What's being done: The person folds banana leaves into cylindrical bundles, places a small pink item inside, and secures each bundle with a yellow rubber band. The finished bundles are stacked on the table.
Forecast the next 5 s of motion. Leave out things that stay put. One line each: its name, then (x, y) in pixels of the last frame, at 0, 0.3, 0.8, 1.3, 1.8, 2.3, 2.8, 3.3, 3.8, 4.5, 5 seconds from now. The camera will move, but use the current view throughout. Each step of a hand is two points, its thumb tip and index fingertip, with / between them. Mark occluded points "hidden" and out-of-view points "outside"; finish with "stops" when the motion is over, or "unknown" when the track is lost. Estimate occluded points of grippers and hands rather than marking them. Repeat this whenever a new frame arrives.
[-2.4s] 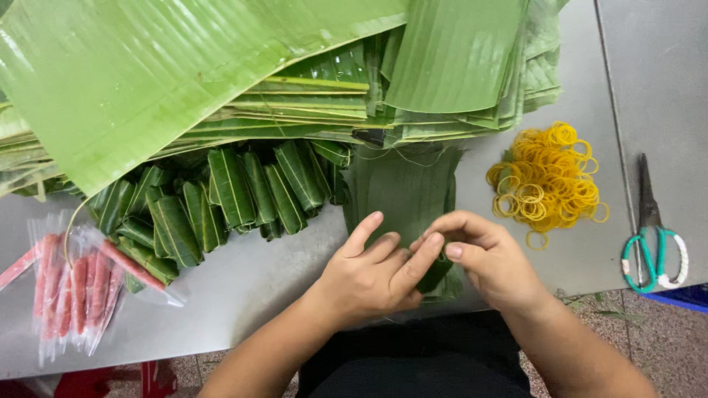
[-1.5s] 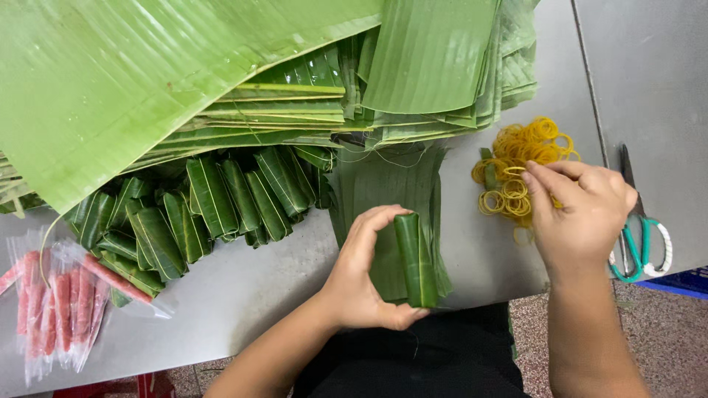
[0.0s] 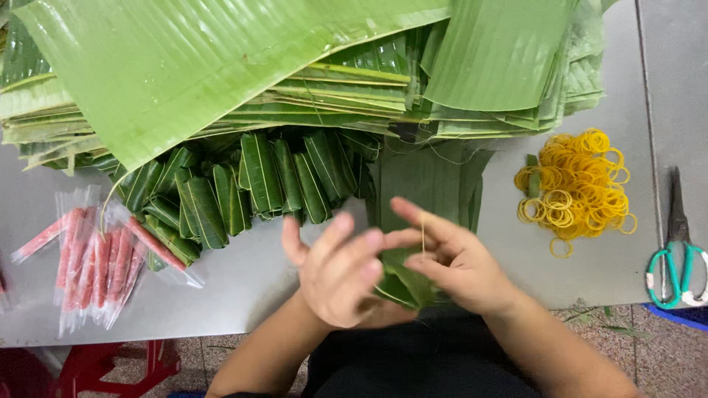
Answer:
rolled banana leaf bundle: (403, 283) (400, 243) (332, 325) hidden hidden hidden hidden hidden hidden (208, 191) (208, 191)
large banana leaf: (199, 61) (199, 61) (199, 61) (199, 61) (269, 136) (287, 114) (282, 141) (258, 144) (323, 81) (309, 34) (309, 34)
banana leaf wrapper piece: hidden hidden hidden hidden hidden (93, 234) (70, 170) (70, 270) (59, 257) (61, 353) (387, 260)
yellow rubber band: (423, 238) (390, 250) (320, 326) hidden hidden hidden hidden hidden hidden hidden hidden
left hand: (422, 305)/(370, 243) (411, 291)/(380, 199) (327, 360)/(328, 247) (204, 233)/(191, 191) (206, 209)/(207, 179) (83, 233)/(110, 194) (219, 214)/(216, 190) (226, 226)/(225, 187) (129, 266)/(128, 264) (181, 327)/(172, 270) (363, 222)/(400, 226)
right hand: (420, 261)/(404, 207) (418, 292)/(395, 239) (388, 241)/(379, 255) (243, 178)/(219, 121) (326, 216)/(324, 234) (340, 244)/(322, 240) (327, 224)/(331, 240) (304, 254)/(295, 241) (363, 152)/(368, 180) (307, 106)/(265, 121) (410, 325)/(392, 277)

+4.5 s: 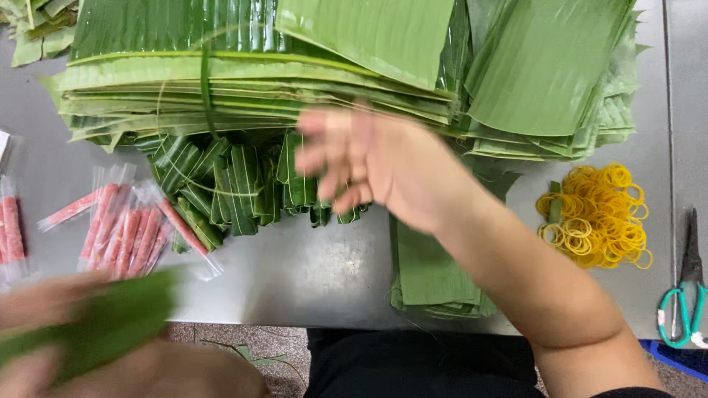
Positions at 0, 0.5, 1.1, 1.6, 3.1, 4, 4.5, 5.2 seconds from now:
banana leaf wrapper piece: (94, 323) (405, 264) (432, 295) (424, 227) (430, 230) (441, 225) (447, 223) (440, 258)
pink stick in clear plastic: (183, 227) (183, 227) (183, 227) (157, 211) (423, 251) (449, 242) hidden hidden
left hand: (205, 310)/(202, 253) (382, 226)/(416, 233) (427, 311)/(433, 294) (170, 224)/(157, 231) (388, 242)/(403, 245) (431, 252)/(432, 234) (435, 238)/(434, 220) (429, 300)/(437, 284)
right hand: (359, 108)/(312, 118) (429, 327)/(416, 279) (453, 296)/(449, 274) (425, 266)/(410, 247) (462, 263)/(449, 268) (451, 256)/(454, 239) (457, 241)/(457, 221) (460, 280)/(454, 249)

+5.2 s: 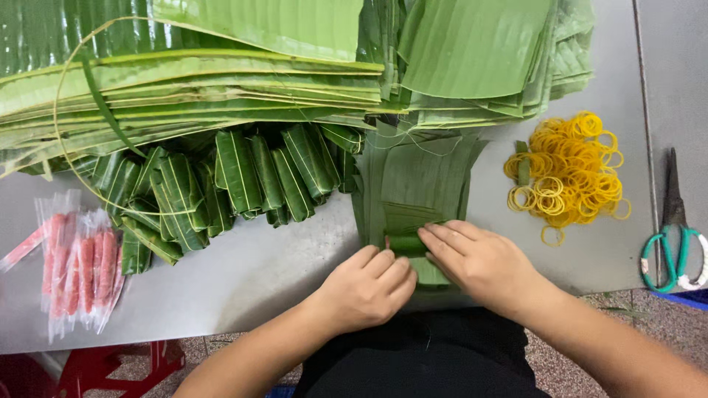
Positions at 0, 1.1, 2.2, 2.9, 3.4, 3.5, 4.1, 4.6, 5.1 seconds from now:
banana leaf wrapper piece: (409, 241) (423, 224) (415, 246) (419, 247) (417, 271) (426, 282) (413, 258) (449, 274) (440, 276)
left hand: (403, 285)/(410, 268) (413, 224)/(413, 208) (420, 267)/(417, 221) (411, 286)/(412, 193) (421, 278)/(432, 221) (415, 283)/(442, 230) (419, 279)/(427, 223) (431, 302)/(445, 230) (444, 321)/(426, 227)
right hand: (434, 261)/(424, 229) (437, 238)/(438, 214) (435, 239)/(417, 191) (416, 281)/(415, 214) (413, 296)/(406, 246) (411, 293)/(404, 259) (425, 283)/(423, 231) (457, 238)/(443, 229) (571, 171)/(578, 164)

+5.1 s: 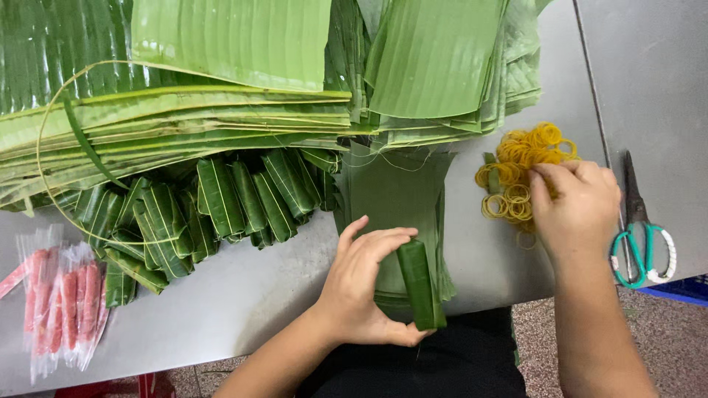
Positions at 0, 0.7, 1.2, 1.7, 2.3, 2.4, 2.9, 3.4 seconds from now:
banana leaf wrapper piece: (420, 285) (425, 290) (401, 275) (351, 231) (360, 290) (378, 299) (384, 284) (215, 228)
yellow rubber band: hidden hidden (427, 245) (370, 267) (379, 267) (409, 251) (409, 291) (213, 229)
left hand: (429, 329)/(404, 239) (429, 337)/(409, 244) (402, 334)/(399, 225) (376, 284)/(345, 189) (385, 319)/(305, 250) (399, 326)/(327, 282) (385, 332)/(368, 228) (251, 271)/(183, 194)
right hand: (539, 177)/(544, 170) (546, 186)/(551, 180) (443, 256)/(441, 245) (404, 318)/(399, 307) (470, 270)/(420, 246) (414, 261)/(399, 214) (406, 297)/(373, 243) (337, 156)/(330, 138)

